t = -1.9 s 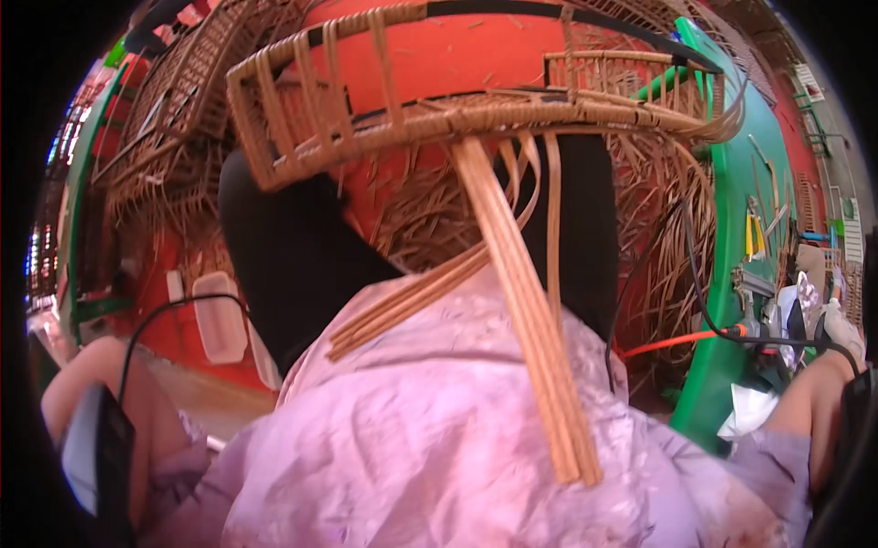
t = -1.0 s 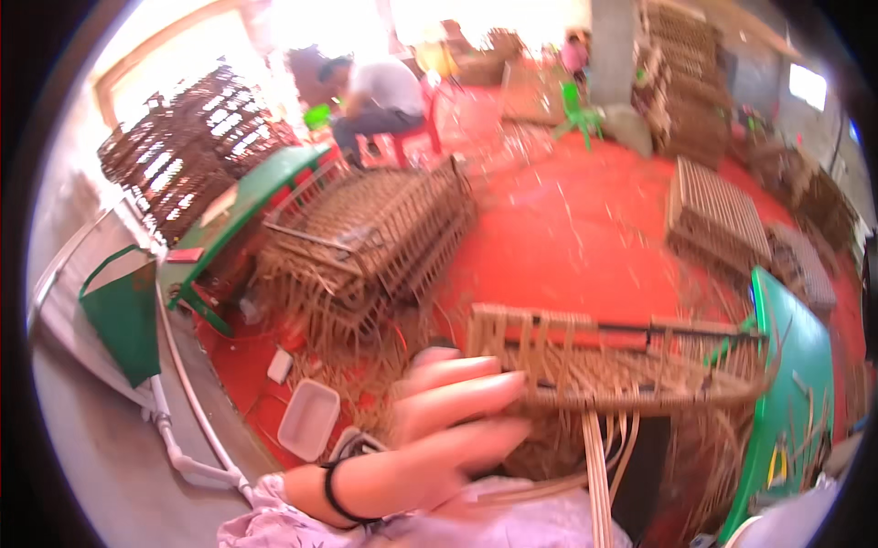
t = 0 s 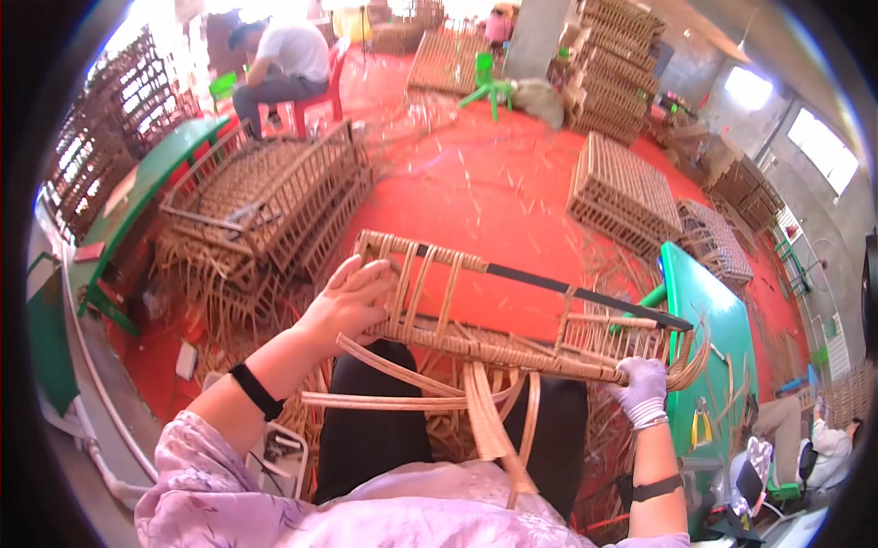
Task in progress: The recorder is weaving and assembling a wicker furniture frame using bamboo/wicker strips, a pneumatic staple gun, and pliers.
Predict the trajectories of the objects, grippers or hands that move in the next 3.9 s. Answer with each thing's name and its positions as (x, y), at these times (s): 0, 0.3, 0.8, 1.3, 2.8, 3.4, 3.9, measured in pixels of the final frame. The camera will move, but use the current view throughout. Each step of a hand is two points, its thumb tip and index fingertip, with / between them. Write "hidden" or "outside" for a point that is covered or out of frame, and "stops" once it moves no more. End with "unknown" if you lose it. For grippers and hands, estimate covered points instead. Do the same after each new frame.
woven wicker frame with black rail: (508, 326) (490, 332) (497, 331) (494, 329) (498, 326) (495, 334) (495, 335)
thin wicker strip: hidden hidden hidden hidden (492, 241) (494, 252) (488, 286)
left hand: (369, 341)/(381, 319) (374, 356)/(380, 335) (377, 346)/(381, 325) (448, 383)/(457, 364) (490, 257)/(481, 253) (492, 263)/(473, 264) (496, 272)/(475, 280)
right hand: (603, 389)/(621, 374) (604, 403)/(624, 389) (598, 397)/(620, 385) (598, 395)/(618, 371) (481, 400)/(483, 390) (485, 394)/(485, 384) (498, 278)/(511, 260)

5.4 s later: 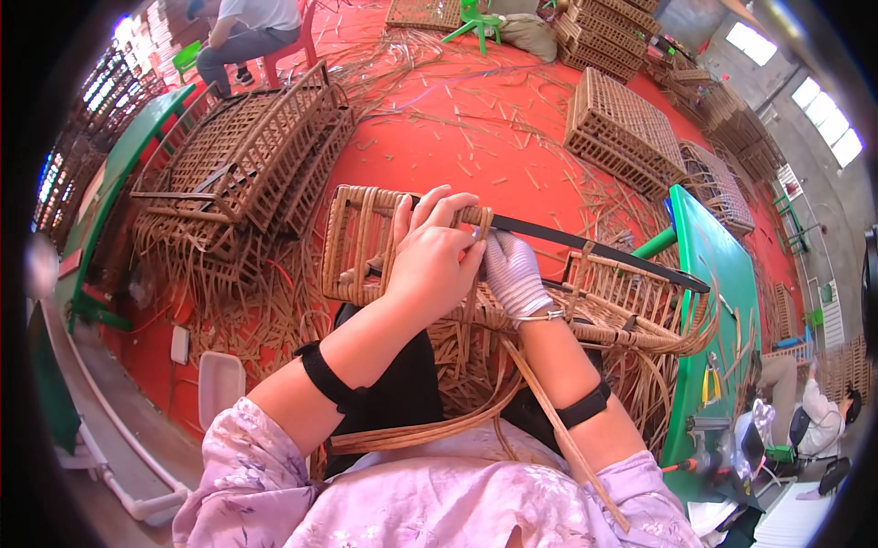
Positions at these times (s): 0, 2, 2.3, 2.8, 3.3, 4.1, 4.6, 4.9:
woven wicker frame with black rail: (528, 285) (531, 278) (499, 282) (507, 282) (510, 285) (495, 290) (510, 287) (509, 288)
thin wicker strip: (484, 230) (489, 252) (503, 245) (502, 212) (495, 217) (504, 239) (512, 218) (508, 216)
left hand: (480, 249)/(468, 253) (482, 228)/(467, 238) (480, 228)/(473, 214) (485, 229)/(486, 205) (494, 231)/(497, 208) (505, 221)/(490, 219) (500, 211)/(482, 220) (494, 217)/(482, 218)
right hand: (484, 230)/(470, 243) (485, 266)/(490, 292) (501, 251)/(521, 258) (492, 187)/(518, 195) (487, 197)/(504, 205) (502, 251)/(497, 266) (521, 187)/(538, 212) (512, 182)/(526, 203)

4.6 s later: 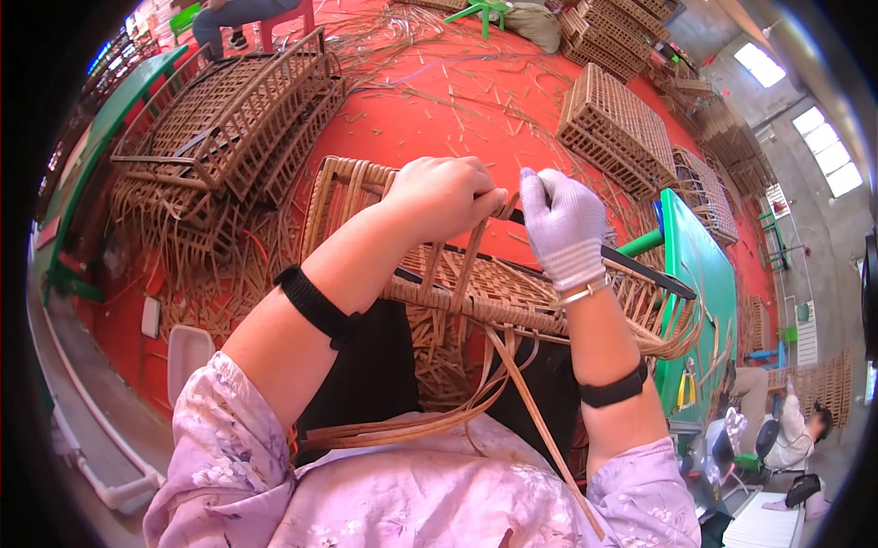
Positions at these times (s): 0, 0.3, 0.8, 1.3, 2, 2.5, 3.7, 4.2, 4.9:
woven wicker frame with black rail: (501, 277) (500, 277) (502, 279) (501, 277) (504, 279) (494, 274) (487, 278) (483, 277) (502, 274)
thin wicker strip: (510, 205) (506, 203) (498, 207) (511, 208) (503, 177) (525, 244) (493, 256) (491, 253) (507, 152)
left hand: (499, 197)/(478, 203) (491, 202)/(478, 201) (497, 219)/(504, 204) (491, 213)/(483, 197) (489, 216)/(479, 195) (477, 234)/(461, 227) (484, 211)/(461, 214) (488, 206)/(478, 194) (486, 215)/(492, 194)
right hand: (525, 174)/(539, 202) (513, 168)/(524, 191) (508, 182)/(510, 199) (536, 170)/(536, 201) (503, 201)/(519, 196) (503, 252)/(504, 241) (492, 278)/(497, 269) (493, 276)/(497, 265) (504, 162)/(508, 169)

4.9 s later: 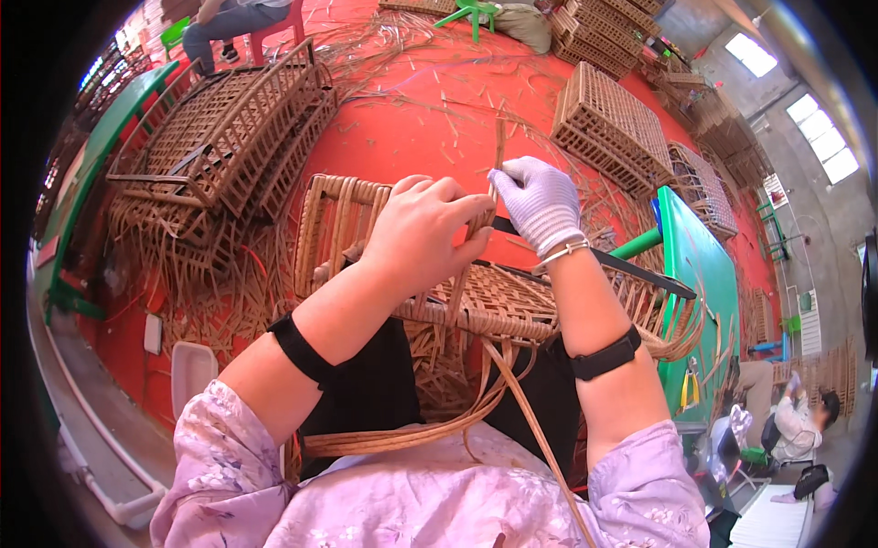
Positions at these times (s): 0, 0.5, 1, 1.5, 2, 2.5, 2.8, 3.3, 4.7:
woven wicker frame with black rail: (497, 288) (491, 289) (481, 288) (495, 288) (499, 289) (494, 291) (486, 289) (491, 292) (557, 307)
thin wicker strip: (498, 162) (481, 214) (494, 242) (498, 219) (489, 209) (489, 216) (500, 233) (495, 240) hidden
left hand: (479, 228)/(484, 206) (487, 230)/(477, 217) (492, 209)/(470, 216) (491, 208)/(470, 216) (490, 216)/(485, 203) (489, 232)/(482, 218) (500, 229)/(490, 224) (484, 245)/(501, 217) (491, 193)/(456, 207)
right hand: (495, 172)/(501, 178) (517, 197)/(519, 191) (486, 258)/(488, 257) (501, 210)/(527, 209) (491, 193)/(508, 204) (531, 212)/(529, 206) (490, 256)/(501, 235) (506, 244)/(488, 265) (693, 468)/(674, 479)

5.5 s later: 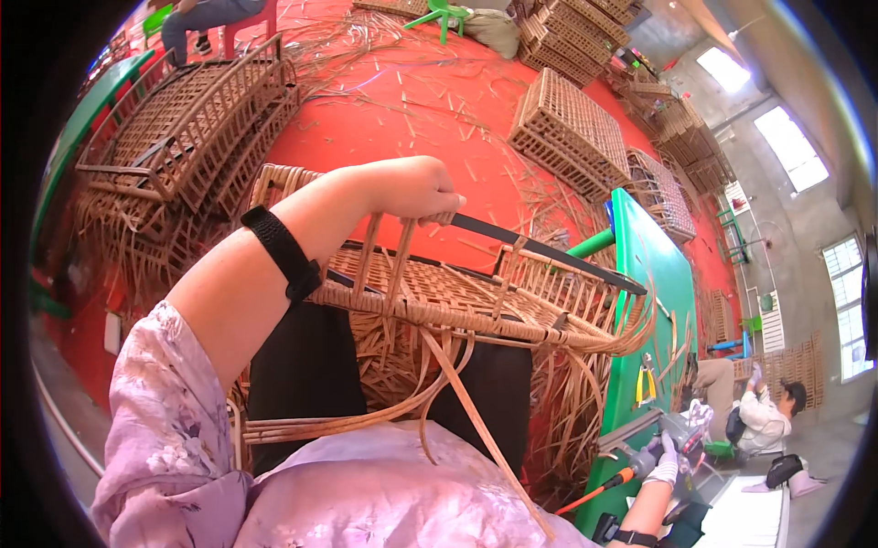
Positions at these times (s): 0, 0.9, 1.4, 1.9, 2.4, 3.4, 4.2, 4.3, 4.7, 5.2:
woven wicker frame with black rail: (453, 281) (418, 281) (422, 283) (417, 281) (441, 283) (498, 290) (464, 285) (465, 285) (460, 286) (441, 279)
gray pneumatic staple gun: (650, 441) (544, 247) (522, 238) (518, 237) (622, 293) (634, 431) (633, 433) (633, 433) (633, 433) hidden
yellow-handled pliers: (645, 379) (645, 379) (645, 379) (645, 379) (645, 379) (645, 379) (645, 379) (646, 375) (681, 369) (548, 259)
left hand: (464, 204)/(431, 220) (472, 204)/(446, 225) (474, 204)/(448, 223) (473, 207)/(446, 227) (464, 204)/(429, 223) (440, 147)/(419, 181) (463, 160)/(436, 194) (467, 162)/(439, 195) (470, 163)/(441, 198) (455, 164)/(448, 194)
right hand: (667, 429)/(661, 435) (548, 306)/(558, 268) (533, 296)/(539, 257) (528, 293)/(533, 255) (596, 335)/(602, 320) (661, 434)/(658, 457) (635, 399)/(649, 398) (638, 396)/(658, 387) (666, 376)/(680, 380) (556, 289)/(577, 247)

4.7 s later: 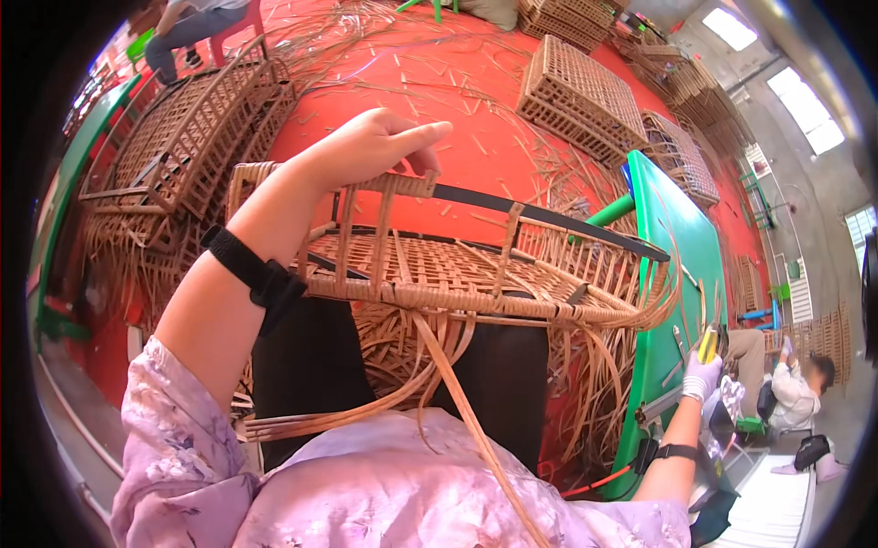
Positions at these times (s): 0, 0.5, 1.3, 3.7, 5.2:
woven wicker frame with black rail: (453, 263) (431, 258) (428, 261) (434, 254) (432, 255)
yellow-handled pliers: (709, 342) (545, 225) (497, 211) (494, 207) (468, 159)
left hand: (448, 129)/(426, 171) (432, 133)/(432, 166) (434, 143)/(435, 173) (430, 150)/(426, 174) (447, 145)/(440, 151)
right hand: (694, 350)/(709, 354) (561, 259)/(581, 211) (514, 242)/(540, 203) (503, 233)/(534, 212) (469, 152)/(489, 148)

